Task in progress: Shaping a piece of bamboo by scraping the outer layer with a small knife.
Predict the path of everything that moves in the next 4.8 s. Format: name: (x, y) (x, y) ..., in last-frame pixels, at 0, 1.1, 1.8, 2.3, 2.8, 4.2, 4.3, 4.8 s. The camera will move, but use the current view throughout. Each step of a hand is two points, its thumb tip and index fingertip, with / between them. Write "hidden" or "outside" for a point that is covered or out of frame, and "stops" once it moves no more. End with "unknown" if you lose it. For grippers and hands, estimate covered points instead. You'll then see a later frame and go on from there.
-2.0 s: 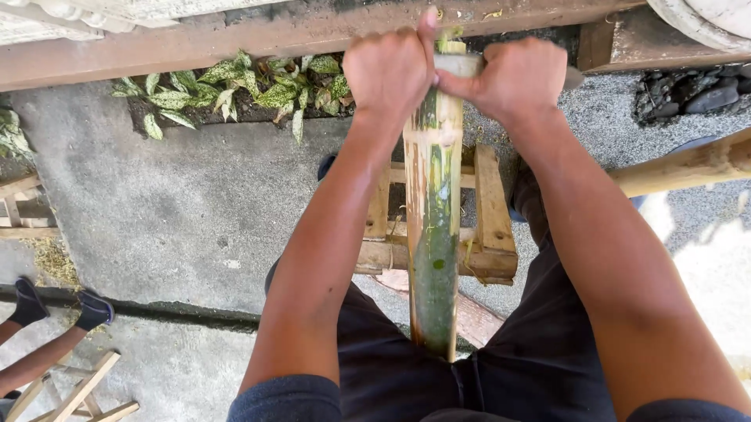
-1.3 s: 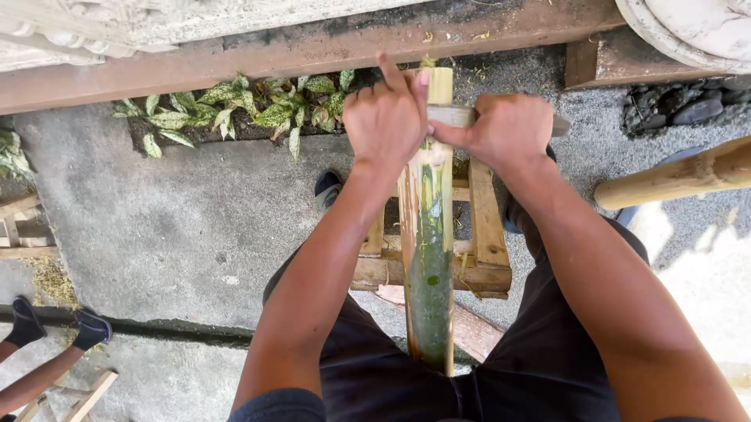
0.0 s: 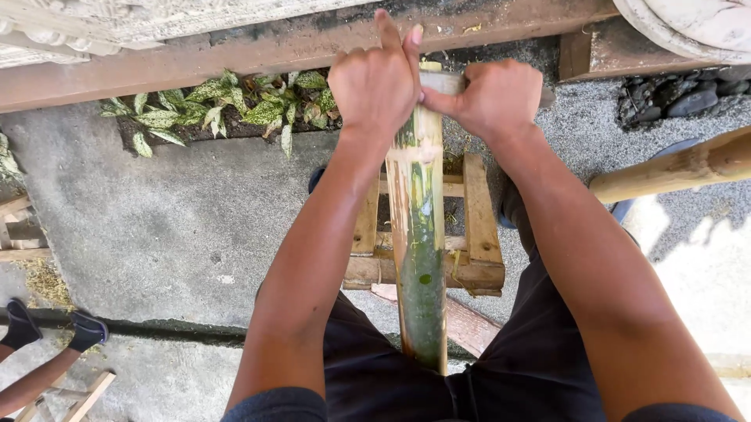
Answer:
small knife: (460, 84) (451, 99) (457, 111) (452, 97) (450, 77) (457, 103) (454, 84) (459, 158)
left hand: (417, 39)/(382, 19) (412, 51)/(375, 25) (416, 68)/(377, 37) (415, 50)/(378, 23) (413, 32)/(375, 11) (418, 55)/(383, 30) (419, 40)/(382, 16) (409, 129)/(383, 106)
right hand: (417, 102)/(475, 104) (408, 116)/(466, 112) (415, 127)/(470, 121) (410, 113)/(468, 109) (407, 96)/(465, 99) (416, 119)/(470, 115) (414, 105)/(469, 103) (420, 176)/(478, 164)

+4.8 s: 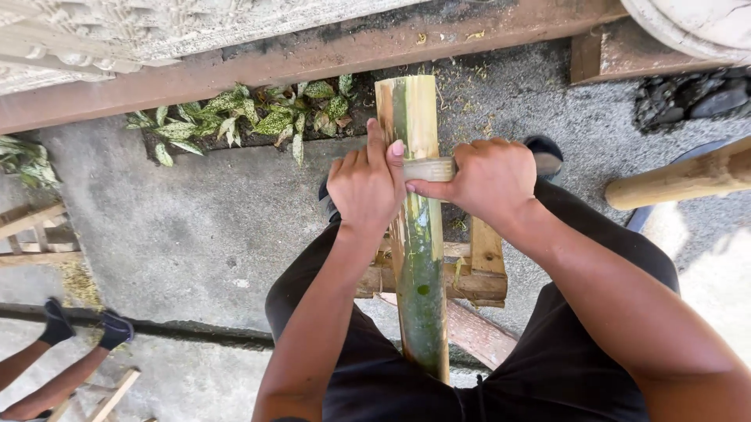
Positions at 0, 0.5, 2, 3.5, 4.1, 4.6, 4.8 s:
small knife: (449, 169) (452, 162) (454, 155) (455, 157) (451, 145) (453, 156) (455, 155)
left hand: (396, 142)/(370, 120) (399, 129)/(374, 109) (404, 122)/(371, 97) (414, 125)/(377, 93) (405, 113)/(368, 83) (395, 128)/(366, 104) (398, 127)/(369, 101)
right hand: (411, 188)/(471, 174) (416, 179)/(472, 167) (416, 176)/(473, 165) (417, 175)/(468, 162) (415, 167)/(470, 157) (415, 180)/(473, 168) (418, 179)/(473, 166)

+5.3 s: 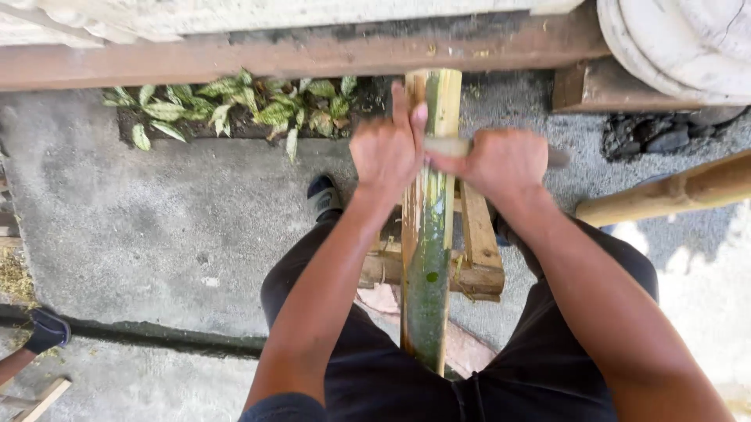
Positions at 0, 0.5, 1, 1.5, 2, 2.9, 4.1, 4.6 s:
small knife: (467, 149) (465, 156) (465, 144) (470, 126) (470, 120) (473, 104) (470, 151) (474, 136)
left hand: (423, 107)/(395, 83) (418, 116)/(395, 92) (419, 101)/(399, 82) (425, 85)/(402, 64) (426, 78)/(400, 59) (433, 56)/(406, 37) (426, 100)/(381, 71) (431, 88)/(389, 60)
right hand: (429, 159)/(485, 163) (425, 169)/(482, 166) (424, 156)/(482, 156) (427, 144)/(488, 146) (426, 137)/(490, 142) (427, 117)/(494, 128) (427, 160)/(486, 165) (432, 147)/(487, 150)

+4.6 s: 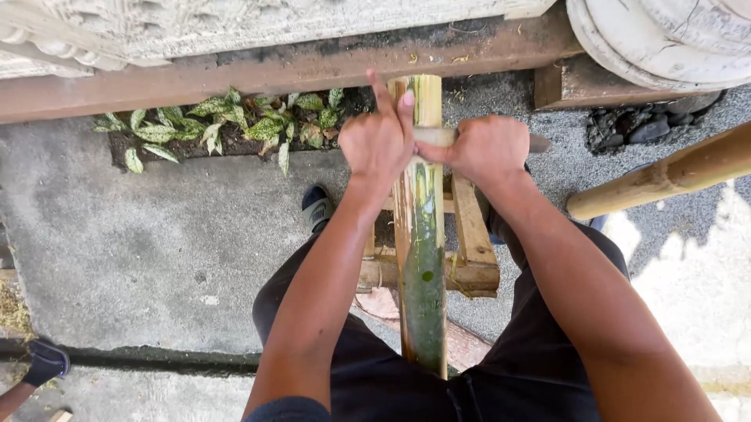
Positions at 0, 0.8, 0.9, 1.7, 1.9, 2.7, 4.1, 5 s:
small knife: (454, 137) (457, 123) (457, 113) (458, 109) (458, 104) (460, 103) (469, 175) (455, 149)
green, partly scraped bamboo piece: (421, 223) (421, 223) (421, 223) (421, 223) (421, 223) (421, 223) (410, 248) (399, 219)
left hand: (410, 95)/(370, 72) (415, 84)/(374, 59) (415, 67)/(373, 43) (417, 65)/(378, 39) (420, 61)/(379, 40) (419, 58)/(378, 34) (436, 208)/(390, 167) (409, 192)/(368, 169)
right hand: (416, 151)/(468, 150) (417, 141)/(475, 144) (415, 128)/(473, 128) (418, 125)/(478, 131) (419, 122)/(476, 128) (418, 117)/(477, 124) (458, 167)/(462, 184) (459, 167)/(473, 204)

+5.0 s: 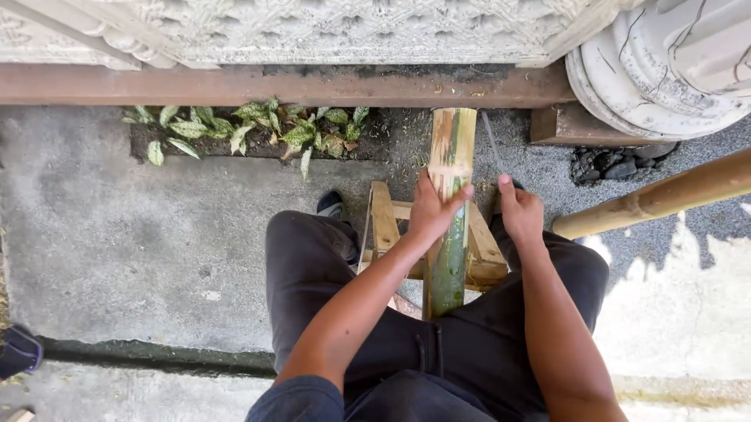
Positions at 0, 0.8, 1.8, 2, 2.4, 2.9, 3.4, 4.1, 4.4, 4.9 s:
small knife: (499, 164) (486, 173) (487, 172) (488, 176) (490, 171) (490, 170) (492, 164) (497, 140) (493, 155) (496, 135)
left hand: (470, 191)/(433, 170) (452, 140)/(436, 124) (457, 135)/(435, 117) (459, 135)/(436, 116) (460, 135)/(436, 115) (460, 132)/(436, 111) (463, 124)/(440, 102) (468, 105)/(441, 80) (468, 114)/(443, 89) (466, 91)/(441, 71)
right hand: (502, 178)/(505, 209) (455, 183)/(500, 183) (456, 181)/(504, 187) (457, 180)/(502, 186) (458, 181)/(504, 188) (459, 178)/(504, 183) (460, 170)/(507, 181) (464, 152)/(511, 166) (462, 160)/(508, 177) (461, 140)/(510, 149)

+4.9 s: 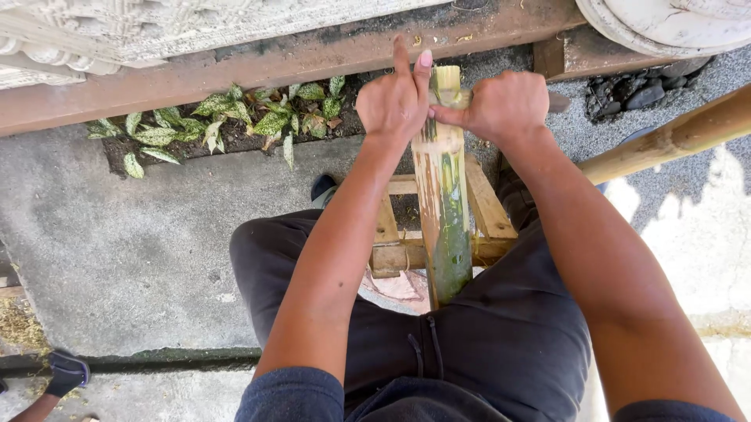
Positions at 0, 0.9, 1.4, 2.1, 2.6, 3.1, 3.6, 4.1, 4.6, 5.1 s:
small knife: (472, 100) (472, 77) (470, 76) (473, 92) (471, 116) (472, 102) (471, 71) (472, 144) (469, 147) (471, 137)
left hand: (425, 55)/(393, 35) (432, 37)/(401, 18) (436, 24)/(409, 1) (438, 40)/(392, 2) (435, 69)/(392, 30) (431, 52)/(383, 21) (436, 26)/outside (425, 107)/(383, 78) (421, 107)/(387, 80) (428, 103)/(392, 73)
right hand: (431, 116)/(492, 112) (433, 97)/(494, 97) (428, 87)/(490, 99) (433, 101)/(493, 116) (433, 128)/(489, 133) (432, 116)/(489, 116) (432, 89)/(487, 91) (436, 161)/(491, 155) stops

